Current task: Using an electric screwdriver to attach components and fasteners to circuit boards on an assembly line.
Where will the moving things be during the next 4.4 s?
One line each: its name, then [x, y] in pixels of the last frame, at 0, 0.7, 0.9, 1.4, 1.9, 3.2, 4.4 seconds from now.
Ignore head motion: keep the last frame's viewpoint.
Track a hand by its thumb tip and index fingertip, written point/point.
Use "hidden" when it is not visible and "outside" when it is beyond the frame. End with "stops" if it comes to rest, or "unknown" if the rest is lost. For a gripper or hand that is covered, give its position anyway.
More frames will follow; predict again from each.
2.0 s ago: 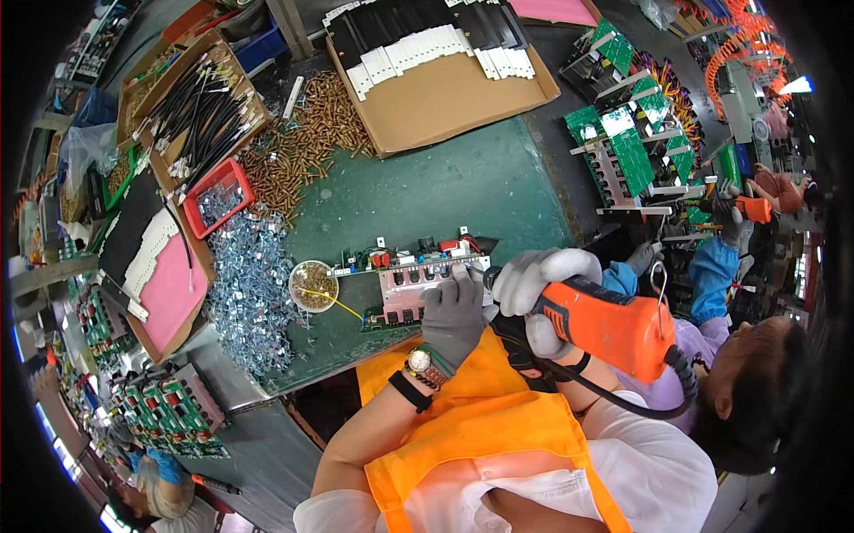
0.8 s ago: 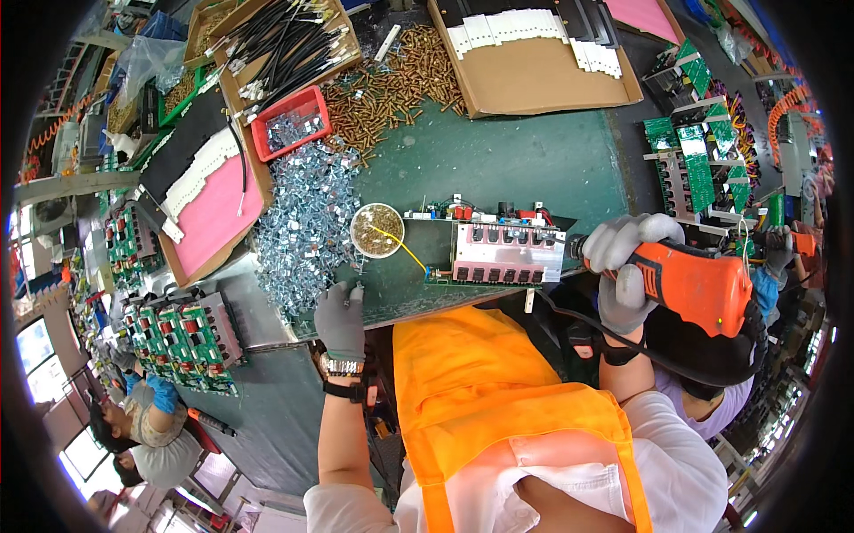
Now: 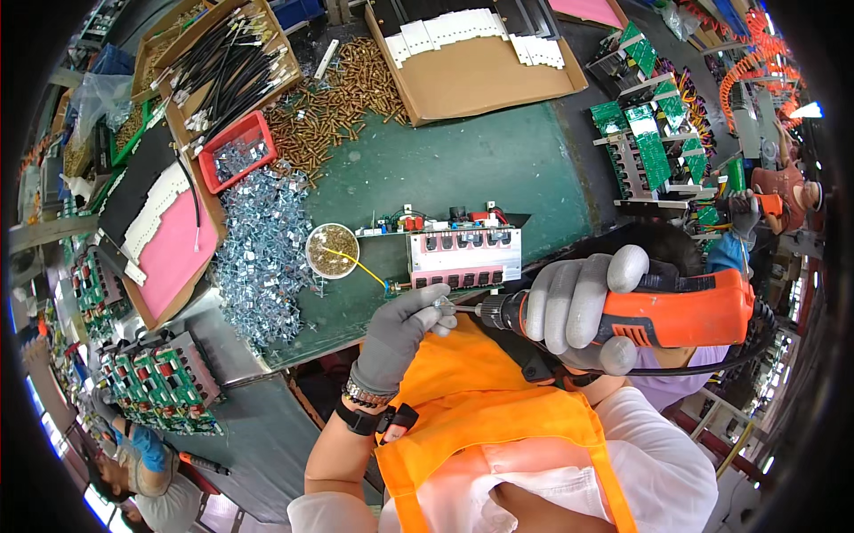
orange electric screwdriver: [640, 313] [631, 290] [635, 287] [594, 284] [572, 284] [566, 267] [580, 339]
small metal clip: [443, 305] [438, 298] [444, 280] [438, 245] hidden hidden hidden
left hand: [434, 310]/[441, 288] [429, 301]/[435, 289] [435, 283]/[444, 273] [437, 276]/[439, 240] [473, 295]/[449, 246] [320, 307]/[319, 294] [330, 301]/[334, 292]
right hand: [613, 374]/[624, 280] [611, 345]/[605, 243] [596, 343]/[606, 250] [513, 292]/[538, 239] [487, 298]/[508, 224] [490, 285]/[509, 220] [514, 354]/[529, 308]

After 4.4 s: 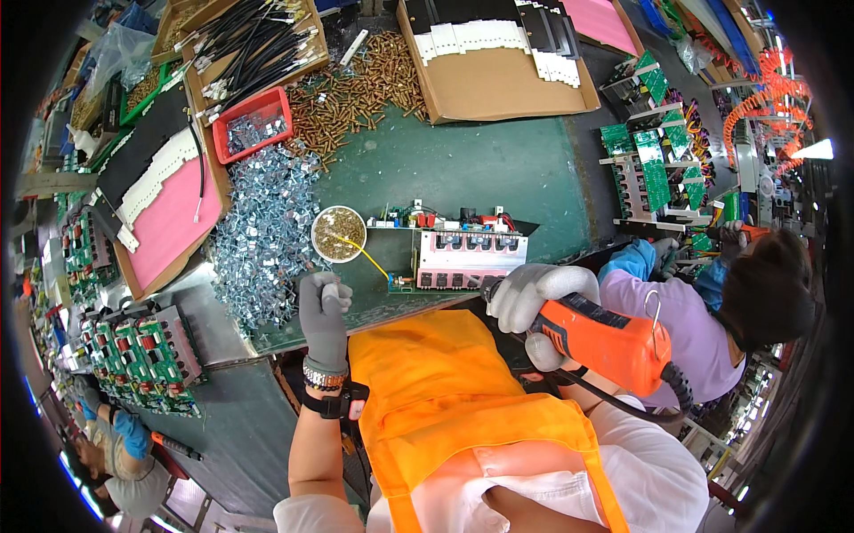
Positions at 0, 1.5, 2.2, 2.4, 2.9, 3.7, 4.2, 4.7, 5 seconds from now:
orange electric screwdriver: [591, 333] [637, 358] [638, 366] [638, 366] [606, 350] [558, 366] [534, 386] [539, 380] [530, 373]
small metal clip: hidden [444, 307] [449, 312] [449, 312] [438, 292] [441, 279] hidden hidden hidden
left hand: [329, 287]/[334, 279] [436, 313]/[442, 301] [439, 315]/[449, 306] [436, 315]/[446, 307] [437, 306]/[441, 283] [447, 316]/[445, 283] [443, 311]/[445, 281] [441, 313]/[446, 286] [442, 313]/[446, 293]
right hand: [525, 347]/[548, 299] [580, 377]/[607, 320] [583, 405]/[611, 343] [582, 403]/[608, 342] [542, 377]/[568, 305] [490, 367]/[511, 319] [470, 379]/[483, 338] [467, 370]/[477, 339] [458, 364]/[474, 328]

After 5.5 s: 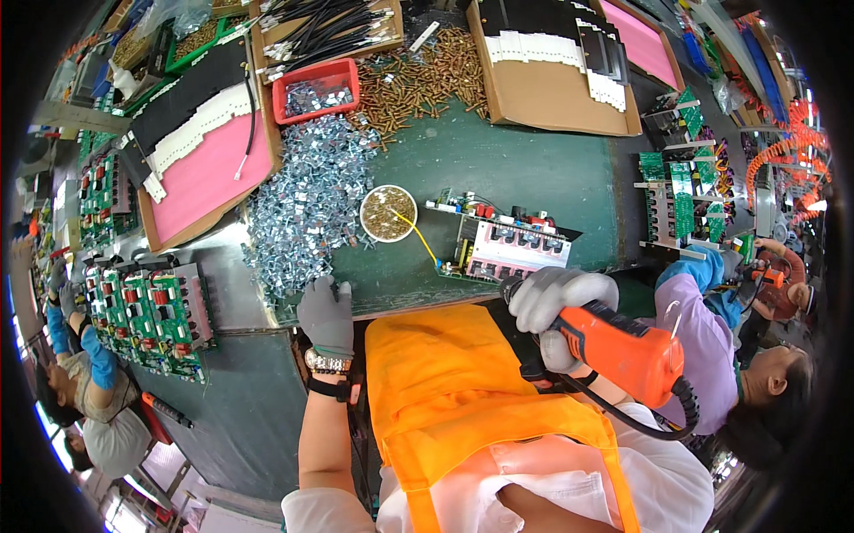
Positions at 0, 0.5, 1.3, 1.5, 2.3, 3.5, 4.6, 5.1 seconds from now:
orange electric screwdriver: [608, 344] [651, 344] [656, 354] [661, 354] [669, 348] [664, 343] [628, 363] [627, 367]
small metal clip: hidden hidden hidden hidden [461, 310] [511, 286] [505, 282] [503, 282]
left hand: [339, 286]/[332, 282] [345, 295]/[341, 289] [340, 294]/[336, 287] [344, 295]/[341, 286] [448, 315]/[455, 302] [511, 299]/[515, 274] [497, 309]/[509, 282] [493, 312]/[506, 287]
right hand: [535, 336]/[568, 286] [596, 363]/[625, 306] [615, 376]/[635, 315] [619, 377]/[637, 314] [637, 378]/[657, 317] [620, 348]/[645, 299] [564, 359]/[602, 320] [565, 369]/[605, 321]

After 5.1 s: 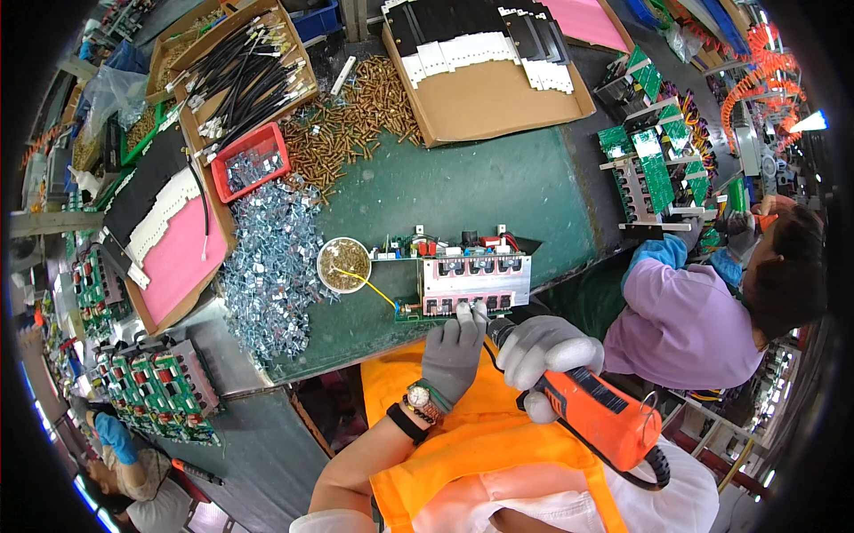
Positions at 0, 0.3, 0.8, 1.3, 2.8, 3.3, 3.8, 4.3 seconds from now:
orange electric screwdriver: [584, 400] [594, 392] [578, 408] [579, 393] [501, 385] [510, 378] [624, 373] [613, 371]
left hand: [469, 338]/[476, 312] [469, 335]/[476, 309] [471, 335]/[478, 309] [433, 333]/[440, 311] [312, 217]/[310, 207] [306, 204]/[301, 190] [421, 319]/[427, 318] [424, 322]/[425, 315]
right hand: [520, 405]/[546, 361] [529, 400]/[555, 357] [510, 409]/[525, 372] [513, 392]/[534, 359] [481, 411]/[473, 349] [489, 398]/[489, 342] [603, 394]/[597, 366] [577, 397]/[585, 331]

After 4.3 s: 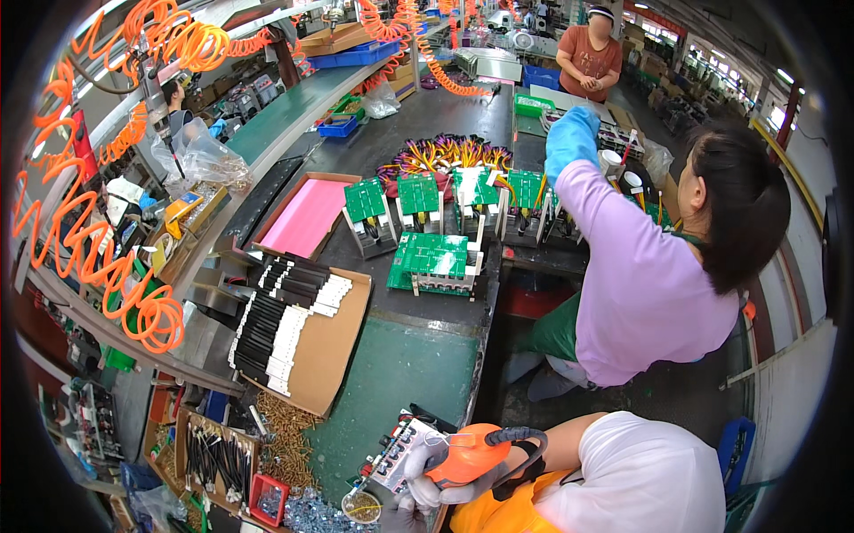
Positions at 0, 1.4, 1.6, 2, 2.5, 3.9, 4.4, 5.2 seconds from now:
orange electric screwdriver: [464, 457] [484, 430] [477, 433] [469, 438] [473, 466] [465, 467] [456, 468] [442, 433]
small metal clip: hidden [445, 478] [451, 469] [444, 456] [450, 451] [449, 450] hidden hidden
left hand: [412, 501]/[410, 496] [436, 483]/[439, 475] [455, 473]/[447, 459] [453, 465]/[435, 453] [476, 460]/[452, 451] [467, 464]/[454, 450] [313, 456]/[310, 450] [294, 456]/[294, 451]
right hand: [443, 496]/[401, 471] [471, 466]/[447, 431] [463, 462]/[441, 429] [452, 464]/[432, 430] [458, 487]/[431, 461] [450, 488]/[426, 472] [439, 487]/[417, 473] [421, 458]/[395, 437]

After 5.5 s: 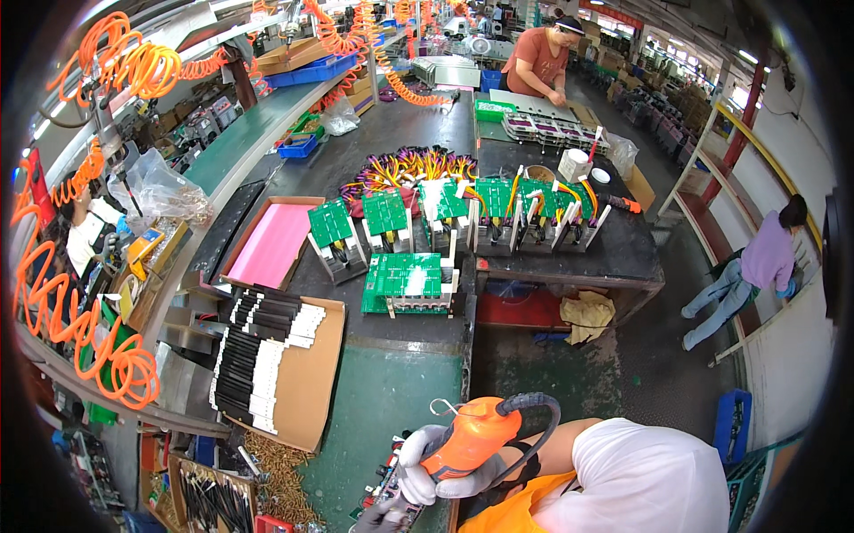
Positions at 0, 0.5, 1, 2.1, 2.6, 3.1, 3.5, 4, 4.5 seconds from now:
orange electric screwdriver: [467, 442] [439, 422] [452, 393] [423, 431] [390, 497] [379, 516] [391, 531] outside outside
white bar bracket: [248, 461] [248, 461] [248, 461] [320, 491] [340, 519] [351, 519] [351, 520] [350, 526] [343, 529]
left hand: [394, 508]/[393, 501] [424, 517]/[415, 509] [338, 501]/[315, 487] [355, 498]/[332, 478] [372, 499]/[348, 481] [378, 495]/[361, 480] [379, 490]/[365, 477] stops
right hand: [447, 488]/[399, 455] [428, 478]/[388, 444] [453, 409]/[423, 378] [432, 449]/[397, 410] [411, 521]/[366, 482] outside/[349, 501] outside outside outside

